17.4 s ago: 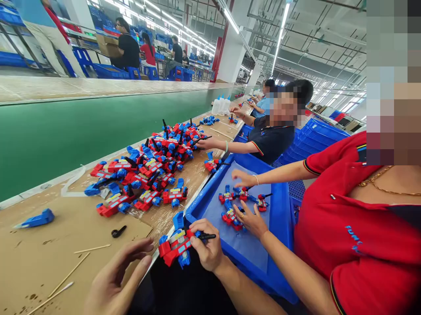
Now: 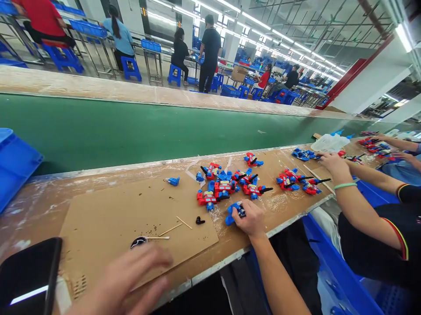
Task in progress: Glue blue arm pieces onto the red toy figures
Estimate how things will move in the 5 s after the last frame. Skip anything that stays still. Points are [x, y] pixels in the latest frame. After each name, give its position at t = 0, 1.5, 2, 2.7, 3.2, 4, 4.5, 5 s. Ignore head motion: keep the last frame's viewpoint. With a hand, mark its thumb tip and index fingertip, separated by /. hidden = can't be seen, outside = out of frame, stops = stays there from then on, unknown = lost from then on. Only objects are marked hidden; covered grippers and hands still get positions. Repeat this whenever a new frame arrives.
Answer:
red and blue toy robot figure: hidden outside [53, 223] [24, 232] [83, 249] [88, 248] [93, 252] [158, 267]
blue plastic toy limb piece: [237, 211] [224, 219] [150, 232] [138, 219] [108, 207] [103, 222] [120, 224] [180, 235]
left hand: [165, 270]/[170, 256] outside [53, 227]/[53, 206] [19, 231]/[34, 218] [85, 250]/[94, 241] [92, 251]/[99, 242] [103, 253]/[107, 238] [165, 260]/[173, 237]
right hand: [235, 206]/[239, 209] [221, 223]/[223, 208] [144, 240]/[147, 222] [126, 226]/[144, 207] [90, 214]/[114, 194] [91, 229]/[101, 210] [83, 243]/[114, 212] [166, 305]/[168, 270]

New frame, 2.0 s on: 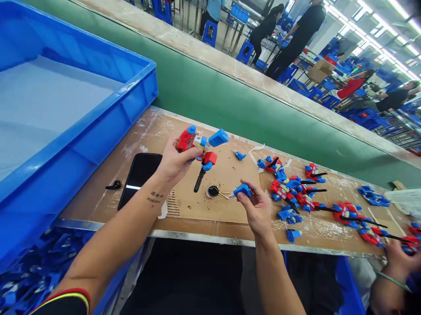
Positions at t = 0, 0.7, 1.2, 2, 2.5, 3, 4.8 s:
red and blue toy robot figure: [197, 147] [179, 144] [210, 176] [211, 178] [212, 182] [271, 222] hidden
blue plastic toy limb piece: [242, 190] [237, 175] [250, 155] [234, 165] [237, 172] [289, 207] hidden
left hand: [205, 151]/[194, 135] [186, 142]/[181, 138] [219, 178]/[211, 174] [222, 182]/[214, 177] [219, 187]/[214, 177] [283, 220]/[264, 205] unknown
right hand: [237, 193]/[240, 180] [231, 175]/[239, 167] [244, 154]/[248, 147] [225, 165]/[229, 154] [223, 173]/[226, 160] [273, 253]/[291, 230] unknown

